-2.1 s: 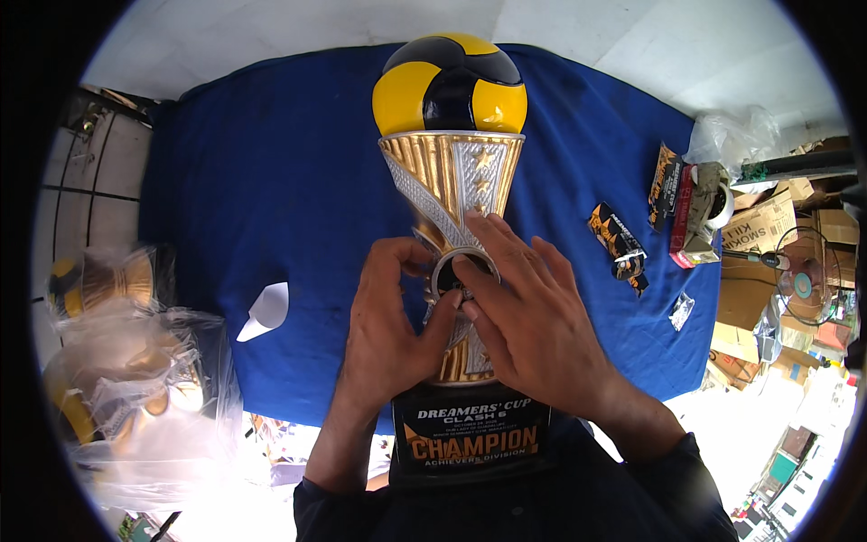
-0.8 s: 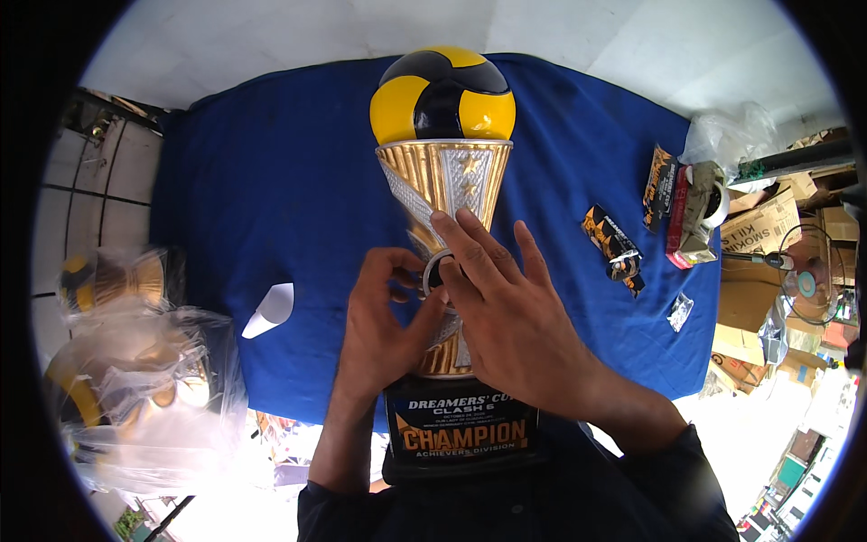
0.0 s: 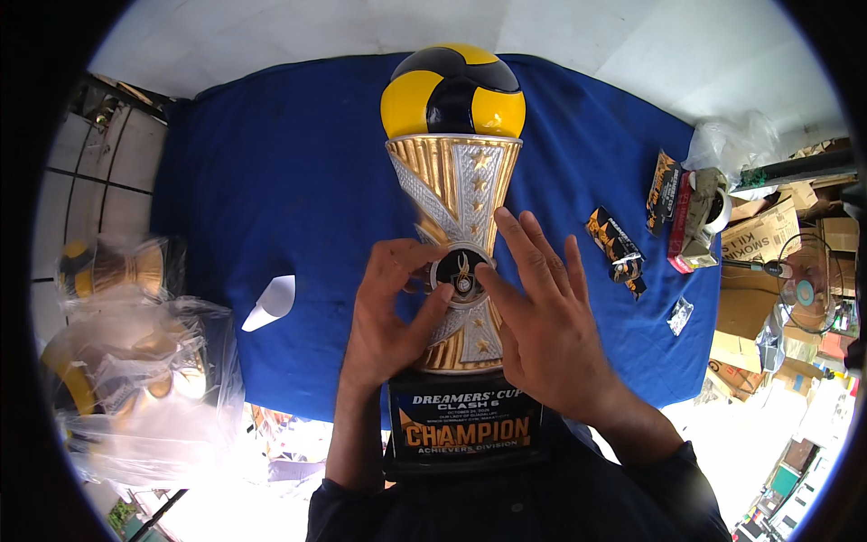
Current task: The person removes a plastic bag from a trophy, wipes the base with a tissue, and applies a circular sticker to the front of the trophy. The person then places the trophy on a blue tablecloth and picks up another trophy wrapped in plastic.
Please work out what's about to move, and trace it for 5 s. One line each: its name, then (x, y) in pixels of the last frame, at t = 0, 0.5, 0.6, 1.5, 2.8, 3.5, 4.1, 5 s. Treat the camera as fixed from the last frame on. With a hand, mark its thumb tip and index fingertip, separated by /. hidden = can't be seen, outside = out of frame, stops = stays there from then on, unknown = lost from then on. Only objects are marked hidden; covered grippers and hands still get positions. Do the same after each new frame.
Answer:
left hand: (446, 289)/(436, 249) (439, 321)/(457, 295) (435, 322)/(455, 300) (435, 327)/(455, 308) (435, 325)/(456, 311) (434, 329)/(450, 313) (433, 329)/(451, 307) (443, 319)/(453, 293)
right hand: (515, 312)/(485, 275) (529, 299)/(492, 281) (524, 300)/(492, 284) (522, 322)/(489, 310) (515, 324)/(489, 315) (511, 323)/(487, 316) (520, 294)/(480, 280) (478, 297)/(451, 261)

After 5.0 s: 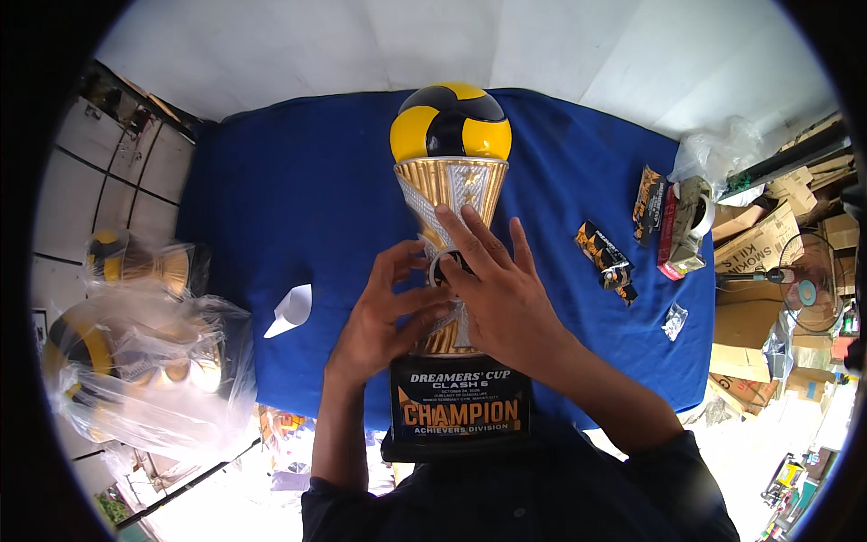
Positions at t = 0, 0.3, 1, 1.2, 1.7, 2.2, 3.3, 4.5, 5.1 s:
small white half-circle sticker backing: hidden hidden hidden hidden (459, 267) hidden (307, 334) stops
left hand: (442, 317)/(450, 293) (439, 312)/(447, 289) (436, 298)/(439, 273) (441, 289)/(440, 253) (438, 251)/(441, 245) (433, 241)/(434, 236) (441, 304)/(433, 255) (441, 318)/(449, 281) (455, 302)/(452, 256)
right hand: (473, 298)/(449, 265) (473, 301)/(450, 272) (513, 264)/(511, 208) (538, 270)/(544, 224) (486, 287)/(478, 277) (484, 318)/(488, 311) (489, 272)/(452, 259) (506, 277)/(474, 228) (499, 264)/(458, 241)

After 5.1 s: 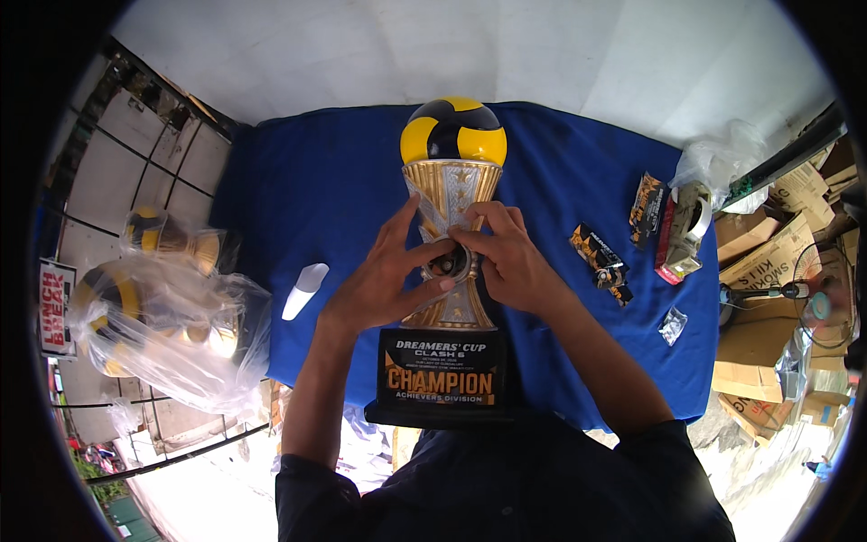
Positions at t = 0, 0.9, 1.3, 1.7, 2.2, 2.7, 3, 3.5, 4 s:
left hand: (448, 287)/(449, 248) (446, 298)/(456, 267) (421, 234)/(414, 200) (449, 271)/(424, 201) (442, 274)/(434, 188) (441, 237)/(416, 189) (427, 283)/(434, 272) (440, 268)/(444, 256) (434, 286)/(421, 242)
right hand: (492, 256)/(453, 233) (493, 261)/(470, 244) (490, 266)/(468, 244) (491, 267)/(467, 245) (491, 273)/(466, 247) (491, 281)/(469, 245) (493, 280)/(471, 247) (491, 283)/(471, 250) (489, 291)/(475, 258)

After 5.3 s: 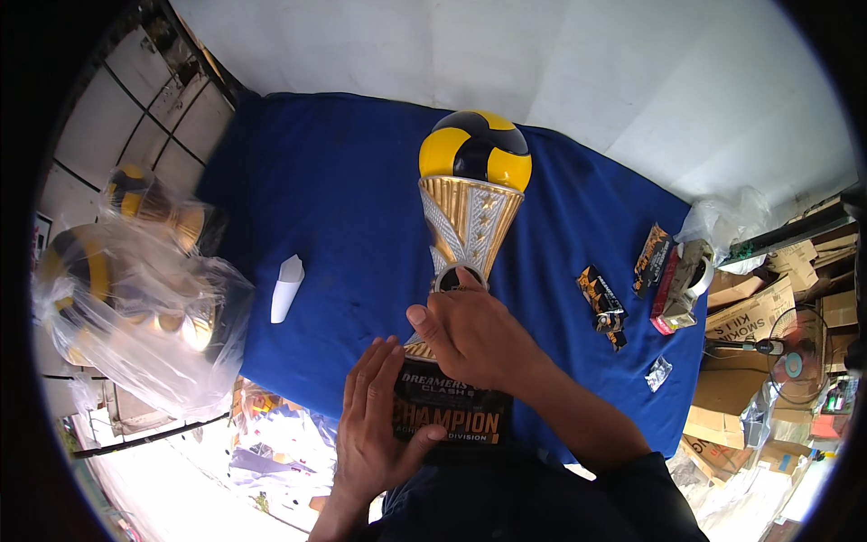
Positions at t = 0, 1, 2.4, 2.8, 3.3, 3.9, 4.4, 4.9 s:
gold and silver volleyball champion trophy: (461, 276) (452, 294) (458, 288) (460, 288) (459, 285) (452, 297) (456, 296) (452, 309)
round black logo sticker: (458, 282) (441, 300) (454, 292) stops
left hand: (456, 428)/(394, 350) (446, 423)/(388, 356) (473, 436)/(405, 352) (472, 436)/(405, 353) (472, 432)/(407, 351) (470, 421)/(409, 347) (472, 428)/(410, 350) (469, 412)/(408, 342)
right hand: (409, 309)/(438, 332) (504, 320)/(496, 267) (472, 309)/(457, 268) (472, 294)/(445, 239) (456, 284)/(471, 234) (516, 300)/(480, 295) (492, 288)/(464, 276) (485, 305)/(476, 297)

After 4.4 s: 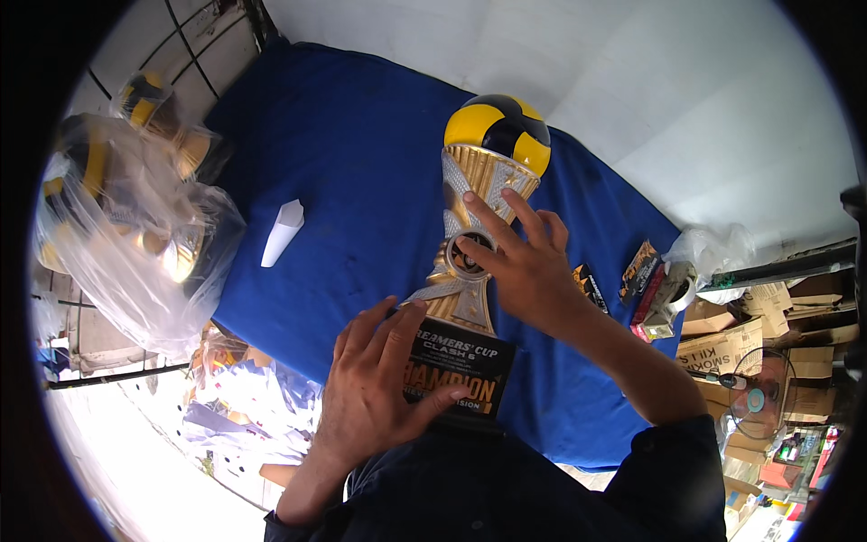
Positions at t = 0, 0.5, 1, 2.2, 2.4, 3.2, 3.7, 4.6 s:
gold and silver volleyball champion trophy: (471, 257) (468, 268) (468, 256) (492, 192) (488, 185) (397, 99) (420, 40) (358, 6)
round black logo sticker: (470, 253) (468, 254) (471, 255) (450, 230) (445, 218) (366, 144) (403, 90) (348, 35)
left hand: (466, 394)/(415, 305) (466, 377)/(414, 296) (397, 311)/(403, 279) (429, 131)/(447, 97) (431, 136)/(431, 95) (343, 65)/(388, 51) (414, 54)/(421, 15) (340, 16)/outside
right hand: (495, 263)/(471, 246) (485, 279)/(478, 270) (559, 341)/(553, 323) (417, 348)/(453, 322) (416, 342)/(464, 320) (530, 353)/(552, 339) (484, 372)/(512, 355) (493, 384)/(518, 365)

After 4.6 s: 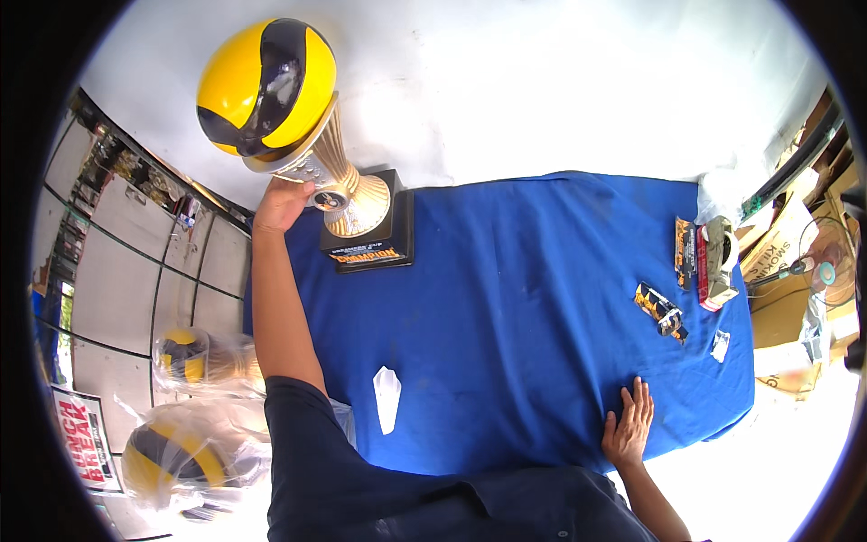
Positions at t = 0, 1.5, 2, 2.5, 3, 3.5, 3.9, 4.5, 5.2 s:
gold and silver volleyball champion trophy: (322, 176) (302, 176) stops
large white backing paper: (386, 397) (308, 321) (318, 319) (318, 319) (318, 319) (318, 319) (318, 319) (318, 319) hidden
large plastic-wrapped volleyball trophy: (203, 458) (203, 458) (203, 458) (237, 458) (349, 423) (504, 394) (477, 468) outside outside
left hand: (307, 185)/(308, 148) (325, 322)/(303, 325) (440, 492)/(423, 484) (276, 463)/(213, 460) (386, 444)/(286, 431) (527, 423)/(448, 390) (504, 511)/(393, 443) outside outside
right hand: (613, 415)/(626, 389) (618, 398)/(629, 375) (619, 397)/(631, 374) (590, 392)/(602, 365) (600, 387)/(606, 360) (637, 464)/(650, 407) outside outside outside

